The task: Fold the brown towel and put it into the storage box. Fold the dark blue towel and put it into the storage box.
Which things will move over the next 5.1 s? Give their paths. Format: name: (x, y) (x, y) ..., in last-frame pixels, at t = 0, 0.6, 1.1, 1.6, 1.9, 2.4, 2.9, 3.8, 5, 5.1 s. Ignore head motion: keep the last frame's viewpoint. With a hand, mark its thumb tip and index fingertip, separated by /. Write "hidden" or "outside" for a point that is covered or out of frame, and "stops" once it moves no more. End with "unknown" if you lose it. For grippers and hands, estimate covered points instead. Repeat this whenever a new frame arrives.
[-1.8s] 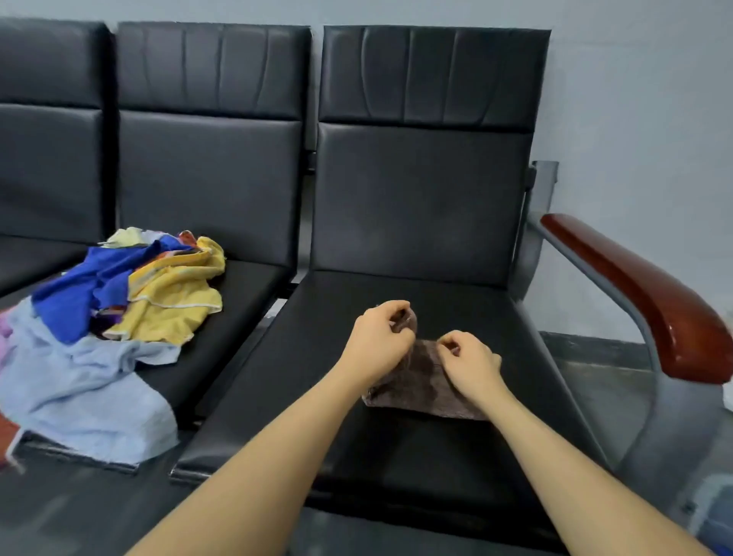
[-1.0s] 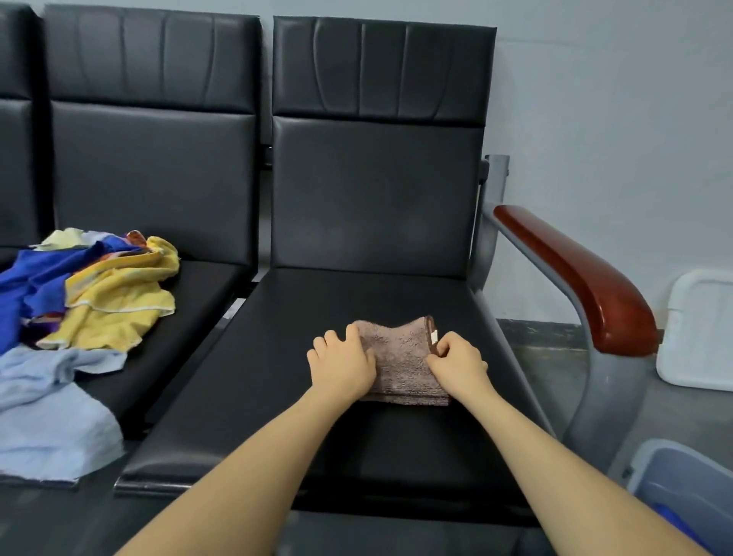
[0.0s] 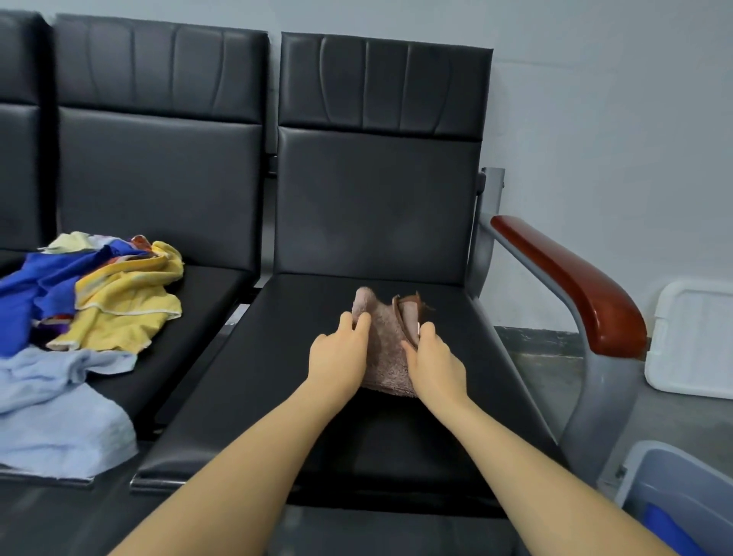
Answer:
brown towel: (387, 346) (528, 283) outside outside outside outside outside hidden hidden hidden
left hand: (347, 343)/(356, 309) (464, 275)/(472, 240) outside outside outside outside outside (347, 273)/(349, 279) (23, 311)/(33, 314) (35, 303)/(45, 309)
right hand: (405, 337)/(418, 337) (555, 284)/(571, 276) outside outside outside outside outside (424, 278)/(411, 284) (64, 318)/(49, 287) (67, 313)/(56, 296)

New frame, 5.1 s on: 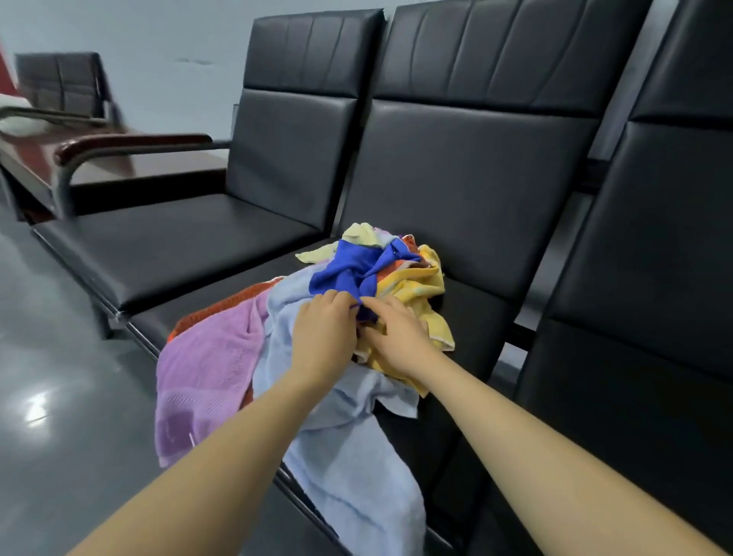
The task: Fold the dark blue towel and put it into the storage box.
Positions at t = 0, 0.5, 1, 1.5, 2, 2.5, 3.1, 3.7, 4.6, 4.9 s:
dark blue towel: (355, 272) (406, 273) outside hidden hidden hidden hidden hidden outside hidden
left hand: (346, 304)/(349, 311) (411, 285)/(406, 304) (627, 335)/(648, 291) outside outside outside outside outside outside outside
right hand: (363, 320)/(355, 296) (425, 309)/(408, 308) (671, 303)/(648, 321) outside outside outside unknown

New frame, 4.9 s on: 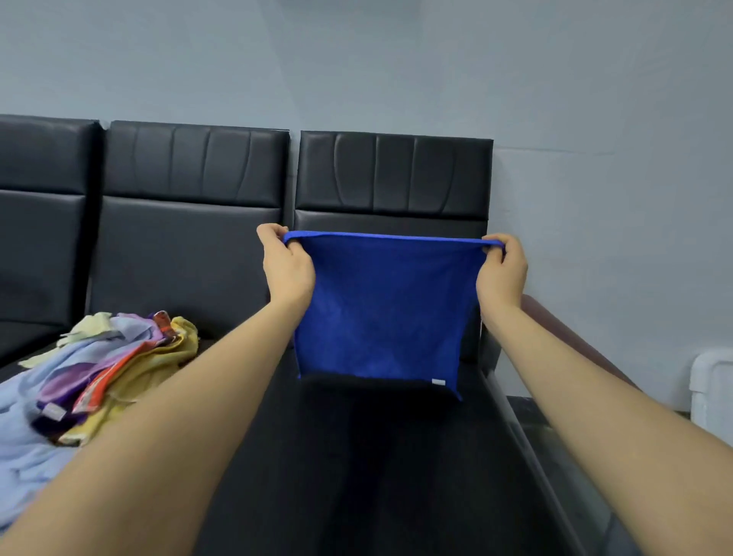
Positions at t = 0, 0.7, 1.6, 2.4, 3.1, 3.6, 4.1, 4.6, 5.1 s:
dark blue towel: (387, 310) (368, 410) (363, 429) (348, 445) (358, 471) (410, 484) (415, 472) (398, 467) (392, 467)
left hand: (287, 243)/(291, 232) (273, 342)/(271, 346) (274, 381)/(267, 388) (276, 437)/(257, 433) (308, 411)/(304, 402) (414, 406)/(410, 398) (399, 450)/(375, 433) (385, 457)/(353, 436) (376, 456)/(349, 436)
right hand: (499, 249)/(483, 240) (471, 361)/(477, 365) (436, 365)/(433, 373) (359, 441)/(358, 413) (324, 470)/(337, 427) (422, 443)/(427, 447) (455, 443)/(451, 467) (430, 440)/(417, 392) (436, 440)/(435, 424)

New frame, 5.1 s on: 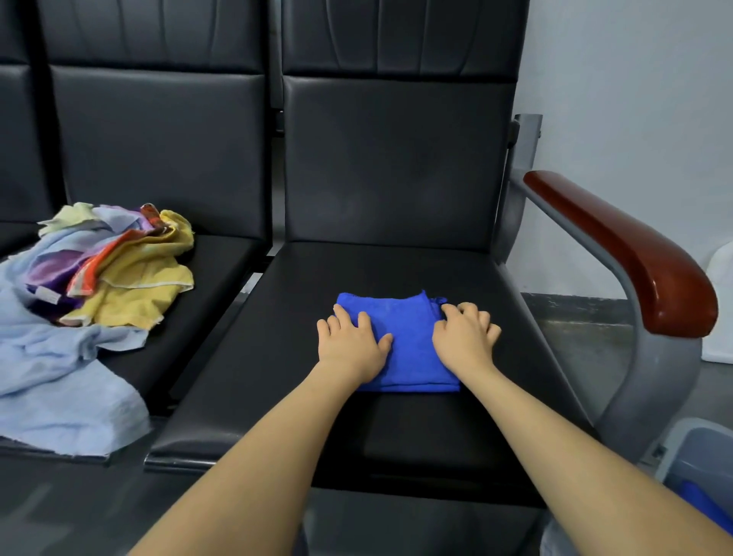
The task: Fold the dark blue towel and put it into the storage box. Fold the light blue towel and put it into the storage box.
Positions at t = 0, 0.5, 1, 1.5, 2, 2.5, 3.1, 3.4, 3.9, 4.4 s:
dark blue towel: (401, 343) (391, 344) (433, 281) (715, 287) outside outside outside outside stops
left hand: (385, 332)/(356, 317) (349, 325)/(334, 323) (393, 256)/(371, 255) (675, 240)/(625, 226) outside (706, 518)/(697, 487) outside/(699, 519) outside/(732, 506) outside (536, 277)/(530, 271)
right hand: (446, 317)/(446, 304) (415, 317)/(429, 318) (465, 248)/(478, 254) outside outside outside outside outside outside (644, 299)/(622, 291)

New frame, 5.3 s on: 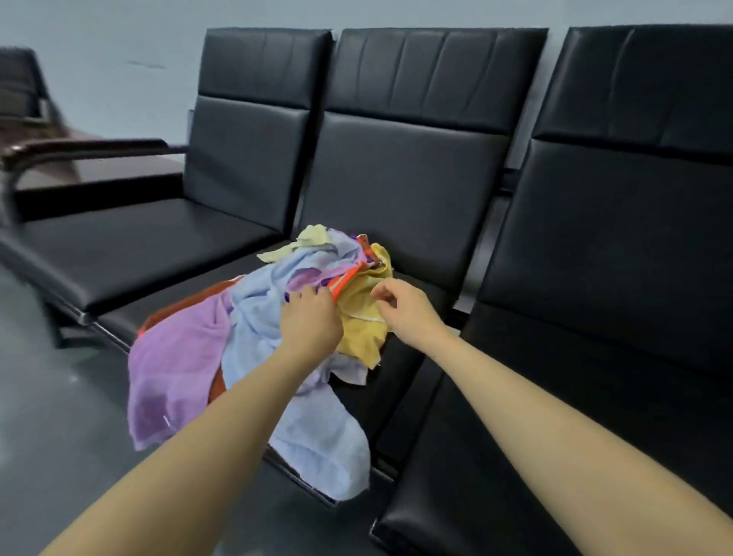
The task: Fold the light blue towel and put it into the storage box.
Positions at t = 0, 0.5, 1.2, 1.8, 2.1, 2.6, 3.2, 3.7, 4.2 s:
light blue towel: (275, 350) (262, 360) (319, 324) (476, 315) (635, 397) (593, 486) (575, 473) (561, 462) (609, 473)
left hand: (323, 308)/(319, 302) (304, 312)/(301, 313) (301, 332)/(300, 335) (471, 248)/(474, 249) (627, 292)/(623, 292) (627, 445)/(557, 441) (555, 408)/(532, 417) (512, 413)/(494, 423) (513, 375)/(515, 335)
right hand: (378, 302)/(367, 299) (323, 323)/(323, 291) (397, 270)/(394, 271) (615, 247)/(607, 240) outside (675, 443)/(676, 454) (621, 449)/(638, 457) (628, 444)/(633, 447) (701, 393)/(715, 426)

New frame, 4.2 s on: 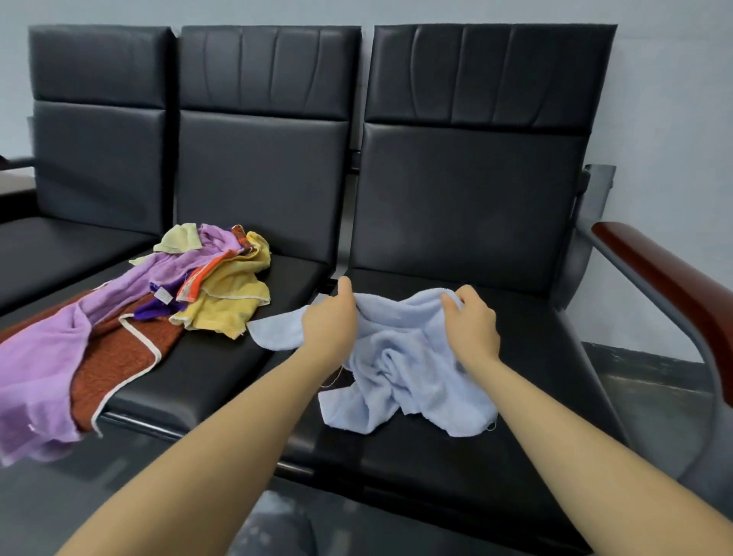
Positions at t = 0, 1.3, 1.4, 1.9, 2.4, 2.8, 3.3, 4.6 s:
light blue towel: (395, 361) (439, 348) (439, 348) (429, 349) (452, 305) (458, 281) (457, 286) (447, 292)
left hand: (337, 311)/(338, 281) (438, 276)/(422, 286) (435, 266)/(418, 282) (375, 209)/(372, 228) (348, 115)/(349, 128) (333, 75)/(340, 48) (346, 150)/(350, 138) (327, 136)/(333, 130)
right hand: (453, 294)/(457, 313) (463, 246)/(474, 269) (464, 246)/(478, 273) (540, 261)/(520, 267) (635, 132)/(613, 143) (688, 62)/(663, 88) (671, 153)/(629, 150) (624, 173)/(617, 162)

